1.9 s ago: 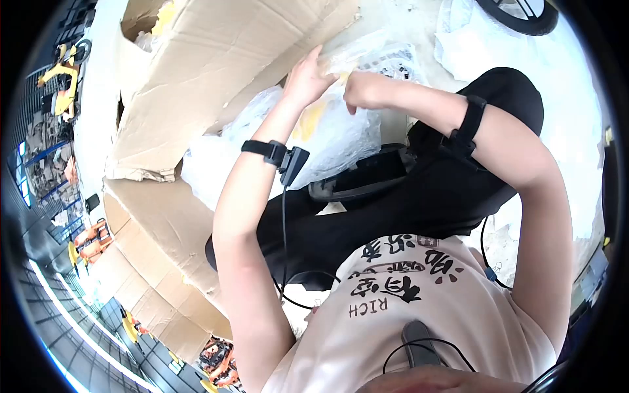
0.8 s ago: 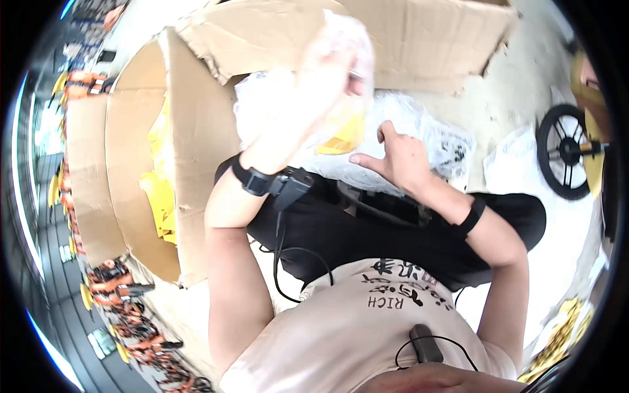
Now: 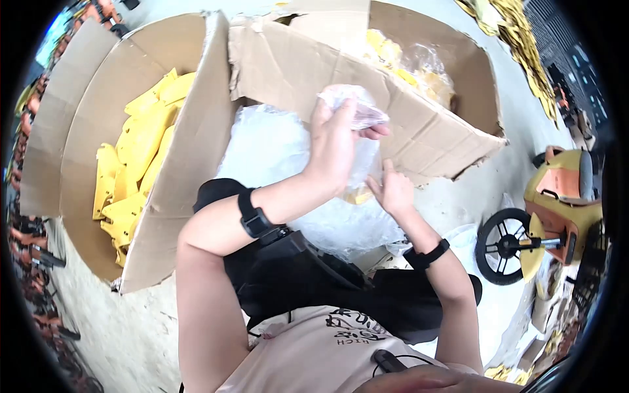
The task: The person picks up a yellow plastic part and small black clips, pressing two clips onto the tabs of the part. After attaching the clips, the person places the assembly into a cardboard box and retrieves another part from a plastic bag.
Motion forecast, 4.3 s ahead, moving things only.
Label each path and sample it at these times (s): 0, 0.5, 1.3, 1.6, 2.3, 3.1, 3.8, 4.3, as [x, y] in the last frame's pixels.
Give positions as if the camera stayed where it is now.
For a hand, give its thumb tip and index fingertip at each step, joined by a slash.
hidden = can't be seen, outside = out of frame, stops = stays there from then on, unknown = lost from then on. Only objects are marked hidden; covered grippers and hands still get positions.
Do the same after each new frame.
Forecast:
yellow plastic fender part: [358, 194] [323, 178] [363, 198] [363, 198] [372, 198] [336, 168] [373, 195] [417, 199]
clear plastic bag: [359, 138] [356, 120] [376, 147] [370, 202] [357, 222] stops
left hand: [351, 94]/[361, 96] [329, 62]/[332, 60] [373, 117]/[373, 105] [385, 180]/[397, 177] [343, 193]/[364, 189] [335, 168]/[325, 154] [372, 175]/[379, 170] [401, 187]/[415, 171]
right hand: [367, 174]/[382, 173] [385, 140]/[376, 136] [434, 134]/[430, 131] [405, 204]/[405, 184] [447, 218]/[446, 212] [457, 224]/[452, 217] [447, 213]/[447, 208] [427, 206]/[429, 205]

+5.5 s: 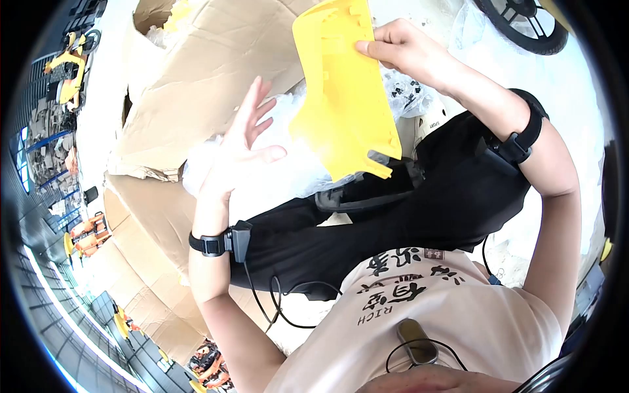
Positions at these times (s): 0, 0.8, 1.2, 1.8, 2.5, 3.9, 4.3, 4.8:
yellow plastic fender part: [344, 93] [279, 134] [282, 122] [309, 118] [321, 121] hidden hidden hidden
small black clip: hidden [356, 96] [354, 87] [336, 59] [345, 72] hidden hidden hidden
left hand: [295, 153]/[265, 88] [276, 163]/[259, 115] [283, 157]/[263, 112] [306, 165]/[275, 109] [311, 177]/[279, 110] [130, 277]/[133, 275] [128, 286]/[130, 281] [125, 291]/[126, 285]
right hand: [358, 40]/[373, 58] [355, 73]/[331, 82] [343, 60]/[324, 74] [346, 56]/[331, 67] [353, 69]/[349, 81] [304, 318]/[301, 320] [251, 331]/[240, 322] [248, 327]/[234, 323]

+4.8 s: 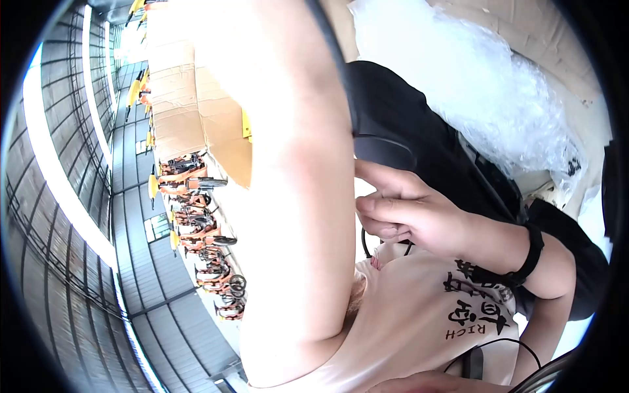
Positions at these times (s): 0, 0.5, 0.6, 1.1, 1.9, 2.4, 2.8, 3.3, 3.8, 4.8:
right hand: [366, 202]/[330, 174] [372, 194]/[342, 175] [374, 208]/[341, 189] [383, 175]/[352, 152] [390, 186]/[362, 164] [401, 191]/[383, 202] [434, 252]/[390, 223] [394, 284]/[333, 273] [387, 307]/[342, 313] [390, 294]/[372, 297]

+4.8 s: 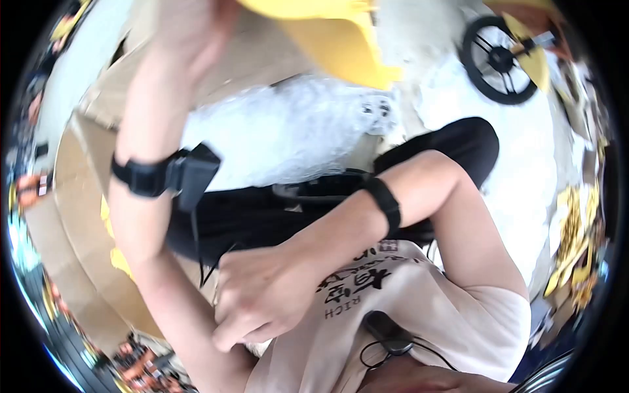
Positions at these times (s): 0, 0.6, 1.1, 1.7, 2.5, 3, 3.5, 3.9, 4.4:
yellow plastic fender part: [329, 37] [276, 4] [240, 38] [291, 91] [281, 104] [285, 106] [286, 109] [291, 108] [288, 100]
small black clip: hidden hidden hidden [353, 73] [334, 86] [331, 84] [329, 91] [336, 87] [332, 92]
left hand: outside outside [172, 32]/[192, 19] [277, 100]/[255, 70] [271, 103]/[257, 80] [272, 103]/[259, 82] [272, 106]/[257, 86] [282, 113]/[267, 86] [288, 116]/[258, 80]
right hand: [240, 331]/[228, 338] [211, 339]/[191, 346] [303, 224]/[287, 233] [360, 57]/[339, 57] [341, 73]/[319, 75] [336, 87]/[314, 78] [333, 82]/[313, 83] [335, 85]/[316, 80] [335, 86]/[319, 92]

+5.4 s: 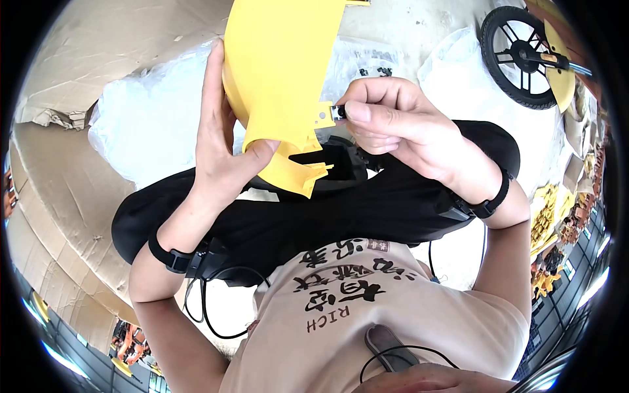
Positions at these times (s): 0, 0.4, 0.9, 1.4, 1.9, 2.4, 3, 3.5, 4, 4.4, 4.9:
yellow plastic fender part: [281, 84] [286, 84] [295, 90] [298, 108] [268, 113] [265, 120] [266, 119] [264, 122] [285, 136] [289, 136] [291, 141]
small black clip: hidden [366, 12] [369, 23] [370, 26] hidden hidden hidden hidden hidden hidden hidden
small black clip: [339, 112] [336, 123] [330, 120] [320, 126] [288, 80] [259, 57] [260, 57] [248, 51] [258, 57] [266, 60] [267, 60]
small black clip: hidden hidden hidden hidden [337, 112] [338, 121] [329, 109] [327, 115] [323, 118] [319, 125] [328, 120]
left hand: [274, 129]/[222, 43] [264, 135]/[220, 45] [268, 132]/[236, 45] [280, 133]/[254, 57] [254, 114]/[233, 60] [243, 108]/[238, 69] [243, 107]/[238, 68] [237, 100]/[240, 81] [249, 98]/[272, 100] [254, 100]/[278, 101] [257, 101]/[281, 102]
right hand: [354, 105]/[346, 120] [349, 117]/[347, 133] [342, 118]/[340, 133] [333, 123]/[320, 133] [345, 101]/[302, 87] [347, 87]/[311, 110] [343, 91]/[304, 89] [336, 107]/[308, 104] [337, 110]/[308, 106] [333, 124]/[308, 113] [336, 116]/[309, 110]

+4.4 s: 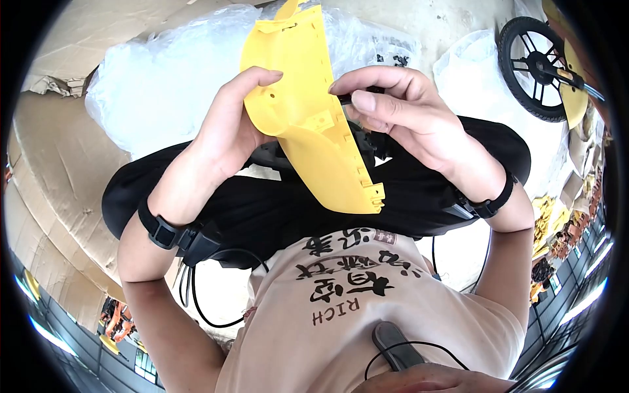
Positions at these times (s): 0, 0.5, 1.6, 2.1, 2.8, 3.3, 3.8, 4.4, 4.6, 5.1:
yellow plastic fender part: [307, 110] [309, 115] [310, 117] [305, 124] [311, 136] [305, 122] [295, 108] [273, 99] [272, 96] [268, 95]
small black clip: [290, 26] [292, 26] [293, 31] [286, 40] [295, 39] [275, 32] [259, 21] [219, 31] [208, 35] [201, 37]
small black clip: [346, 99] [360, 94] [337, 121] [324, 138] [321, 134] [317, 121] [301, 110] [273, 98] [263, 90] [256, 87]
small black clip: hidden hidden hidden hidden hidden [356, 111] [361, 82] [364, 92] [360, 120] [359, 121]
left hand: [274, 65]/[297, 72] [277, 66]/[300, 73] [278, 71]/[299, 80] [273, 81]/[297, 86] [279, 83]/[304, 95] [268, 78]/[292, 85] [254, 68]/[279, 72] [227, 61]/[249, 60] [223, 75]/[248, 71] [216, 77]/[242, 71]
right hand: [363, 99]/[335, 85] [370, 90]/[338, 81] [346, 119]/[331, 120] [331, 142]/[331, 140] [342, 133]/[324, 136] [357, 92]/[316, 84] [370, 81]/[336, 76] [382, 88]/[371, 94] [370, 120]/[369, 129] [366, 113]/[371, 125]

